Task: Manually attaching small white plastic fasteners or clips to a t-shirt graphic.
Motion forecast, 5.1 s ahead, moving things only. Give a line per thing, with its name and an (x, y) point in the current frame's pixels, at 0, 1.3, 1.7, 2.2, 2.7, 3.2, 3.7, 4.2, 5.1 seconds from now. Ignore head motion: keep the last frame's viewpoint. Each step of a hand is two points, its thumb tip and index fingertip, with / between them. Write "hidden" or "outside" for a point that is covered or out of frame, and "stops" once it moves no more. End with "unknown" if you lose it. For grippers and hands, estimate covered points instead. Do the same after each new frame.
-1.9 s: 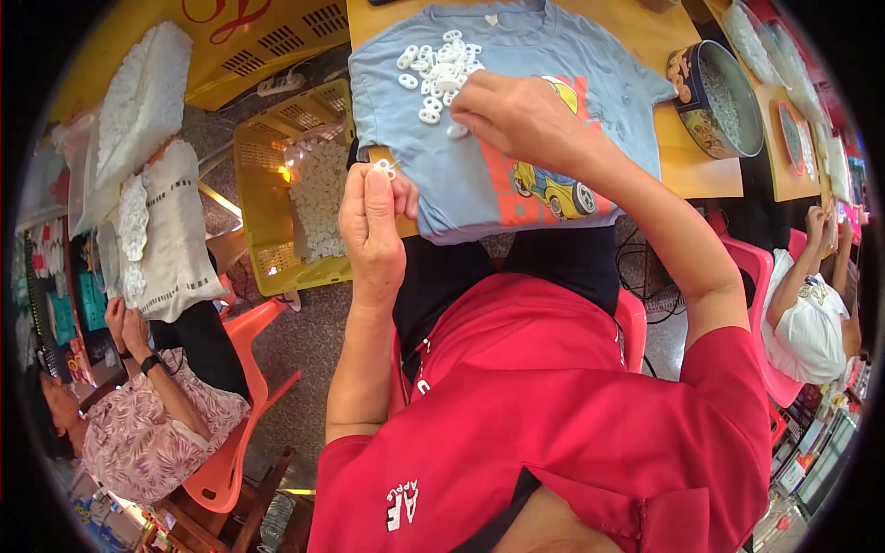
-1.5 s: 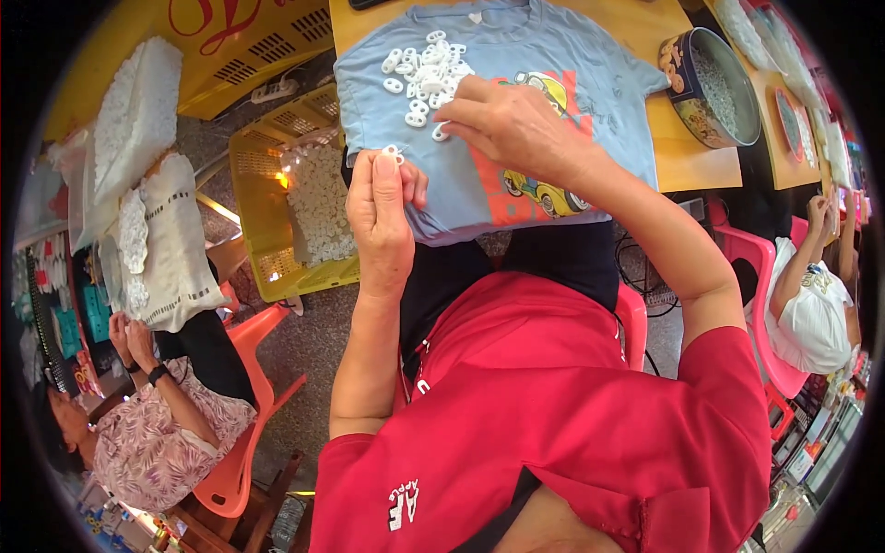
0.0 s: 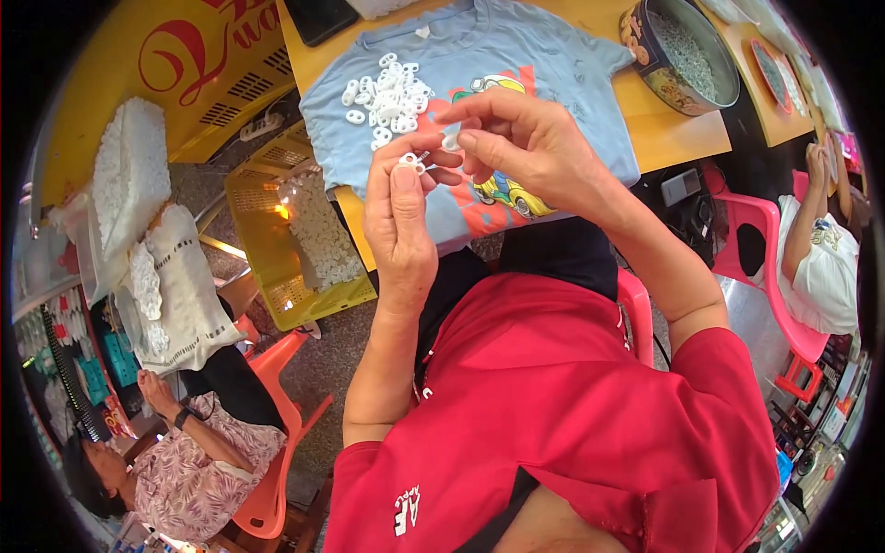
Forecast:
white oval two-hole plastic piece: (411, 163) (440, 155) (432, 153) (428, 154) (442, 160) (443, 181) (448, 198) (391, 154) hidden
white oval plastic clip cover: (451, 141) (455, 135) (447, 140) (436, 142) (448, 147) (444, 167) (448, 188) (394, 146) hidden
left hand: (401, 165)/(433, 144) (435, 158)/(453, 160) (433, 160)/(450, 169) (434, 160)/(447, 171) (432, 166)/(433, 144) (428, 204)/(436, 98) (448, 220)/(491, 134) (393, 183)/(444, 133) (408, 137)/(398, 128)
right hand: (465, 142)/(441, 129) (476, 133)/(459, 117) (469, 146)/(454, 122) (454, 154)/(441, 135) (467, 149)/(444, 131) (467, 162)/(436, 150) (470, 192)/(439, 175) (414, 148)/(389, 130) (555, 115)/(543, 105)

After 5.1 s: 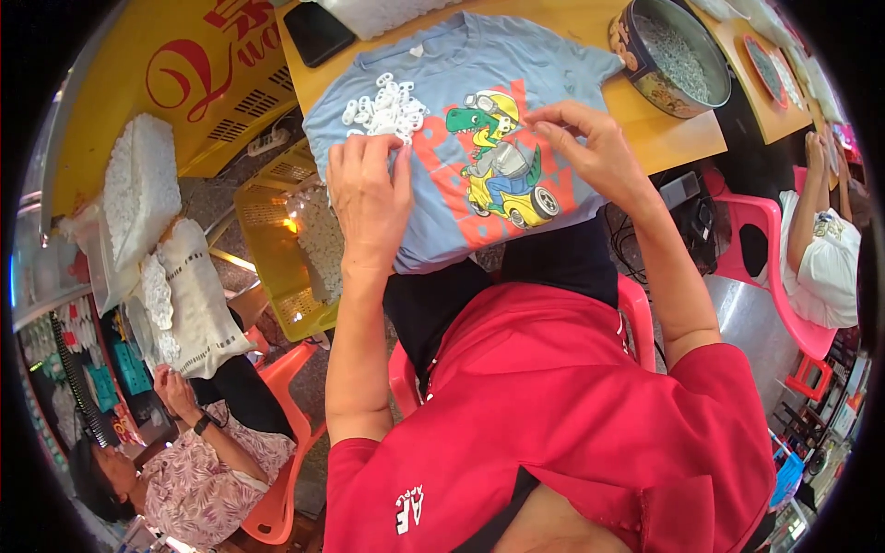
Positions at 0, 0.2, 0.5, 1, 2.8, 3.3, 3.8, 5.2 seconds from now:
white oval two-hole plastic piece: hidden hidden (383, 155) (406, 133) (455, 182) (463, 210) (461, 211) (480, 156)
left hand: (406, 153)/(397, 145) (405, 146)/(387, 139) (379, 137)/(370, 135) (397, 139)/(402, 131) (448, 190)/(451, 180) (456, 209)/(459, 207) (455, 212)/(455, 207) (471, 159)/(471, 150)
right hand: (546, 127)/(535, 117) (541, 138)/(530, 129) (493, 138)/(484, 129) (422, 132)/(415, 126) (478, 188)/(481, 178) (583, 98)/(582, 87) (540, 111)/(535, 103) (532, 112)/(513, 103)

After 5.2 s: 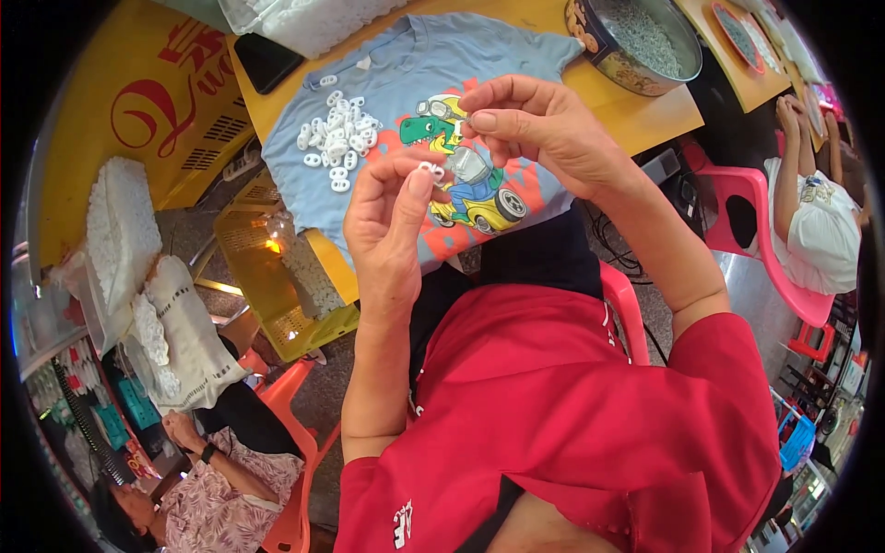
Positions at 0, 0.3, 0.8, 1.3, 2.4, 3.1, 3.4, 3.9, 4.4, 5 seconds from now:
white oval two-hole plastic piece: (431, 170) (457, 150) (461, 149) (457, 148) hidden hidden hidden hidden hidden (469, 170)
tiny metal spring: (466, 120) (466, 121) hidden hidden hidden (479, 151) (485, 153) (476, 153) (467, 145) (468, 150)
left hand: (422, 175)/(422, 165) (452, 155)/(450, 142) (455, 154)/(456, 142) (450, 152)/(451, 141) (472, 148)/(469, 130) (471, 156)/(465, 148) (479, 166)/(469, 150) (465, 153)/(460, 148) (449, 146)/(445, 138) (457, 150)/(452, 144)
right hand: (482, 115)/(462, 108) (482, 121)/(465, 112) (489, 121)/(472, 100) (480, 131)/(472, 103) (493, 129)/(471, 107) (491, 156)/(468, 118) (501, 149)/(475, 121) (488, 157)/(467, 126) (482, 140)/(465, 155) (481, 149)/(476, 152)

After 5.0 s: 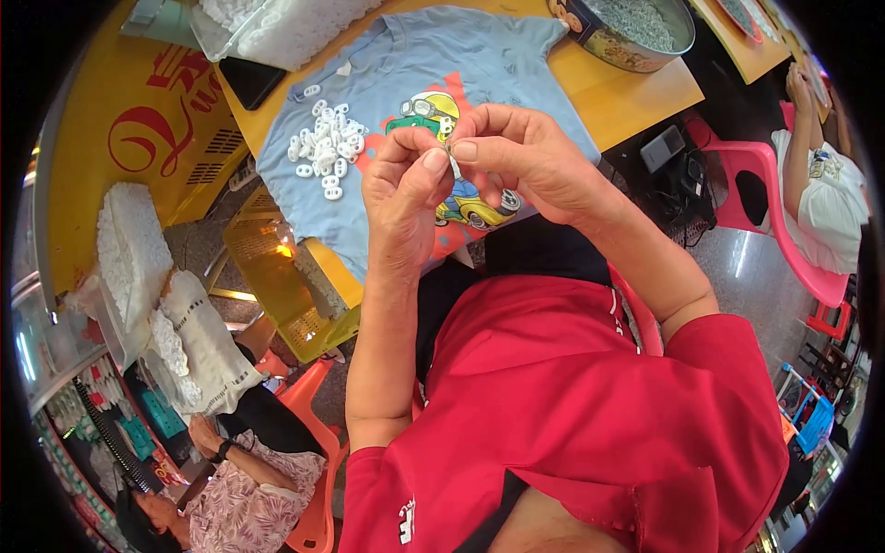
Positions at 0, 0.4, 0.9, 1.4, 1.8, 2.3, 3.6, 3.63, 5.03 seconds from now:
white oval two-hole plastic piece: (455, 167) (437, 170) (415, 174) (394, 179) (394, 179) hidden (406, 173) stops
tiny metal spring: (448, 149) (481, 113) (477, 134) (472, 153) (469, 168) hidden (416, 164) (416, 165) hidden
left hand: (437, 150)/(432, 144) (451, 128)/(442, 127) (429, 126)/(425, 119) (451, 184)/(460, 185) (391, 196)/(386, 192) (400, 183)/(392, 169) (405, 182)/(402, 168) (405, 182)/(403, 169) (412, 185)/(405, 177)
right hand: (460, 147)/(457, 150) (493, 107)/(489, 106) (504, 124)/(502, 120) (480, 190)/(478, 178) (482, 176)/(477, 169) (467, 165)/(465, 160) (426, 160)/(422, 159) stops

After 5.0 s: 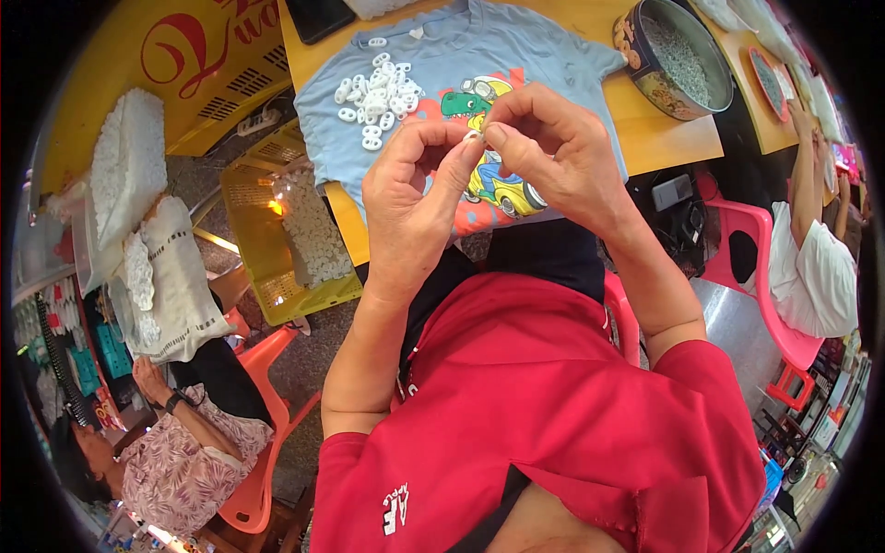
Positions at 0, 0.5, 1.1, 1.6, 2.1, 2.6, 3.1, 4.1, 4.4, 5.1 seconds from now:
white oval two-hole plastic piece: (473, 137) (457, 134) (449, 137) (465, 158) (476, 165) (466, 143) (453, 149) (457, 155) (454, 154) (460, 174)
left hand: (475, 149)/(468, 140) (455, 140)/(453, 136) (445, 145)/(449, 144) (448, 155)/(465, 174) (456, 156)/(470, 181) (462, 149)/(466, 169) (434, 138)/(449, 184) (429, 140)/(461, 187) (429, 144)/(459, 185) (436, 168)/(458, 196)
right hand: (494, 133)/(492, 126) (473, 133)/(471, 132) (489, 131)/(483, 117) (492, 161)/(493, 151) (492, 172)/(494, 163) (480, 163)/(481, 153) (481, 131)/(467, 122) (473, 146)/(460, 139) (469, 147)/(453, 141) (481, 179)/(490, 162)

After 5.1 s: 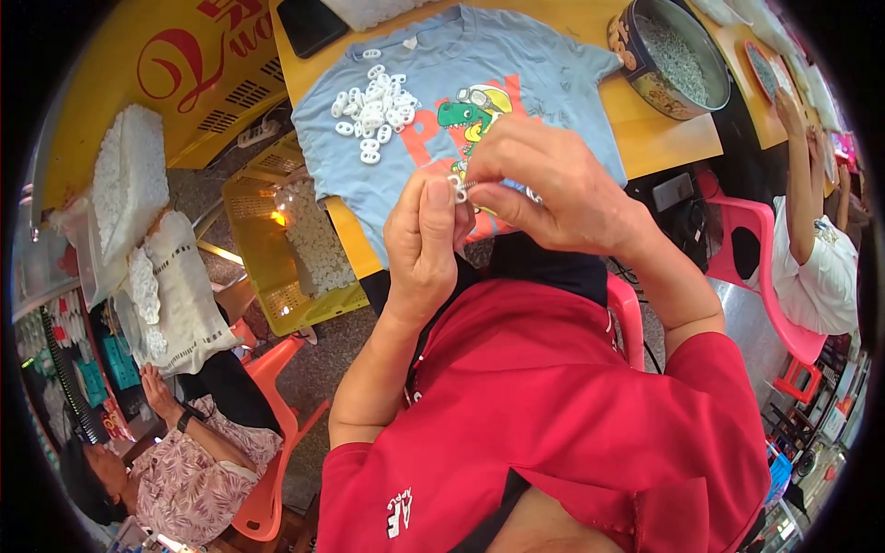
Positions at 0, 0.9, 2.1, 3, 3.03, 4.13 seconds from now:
white oval two-hole plastic piece: (458, 188) (442, 169) (354, 202) (387, 179) (387, 180) (402, 176)
white oval plastic clip cover: hidden hidden (391, 177) (422, 160) (420, 160) (410, 167)
left hand: (433, 183)/(457, 209) (435, 169)/(442, 181) (333, 204)/(353, 193) (370, 182)/(384, 183) (372, 182)/(386, 183) (388, 178)/(398, 183)
right hand: (479, 193)/(487, 175) (459, 169)/(466, 169) (400, 173)/(383, 161) (436, 166)/(420, 144) (435, 167)/(419, 144) (424, 172)/(411, 151)

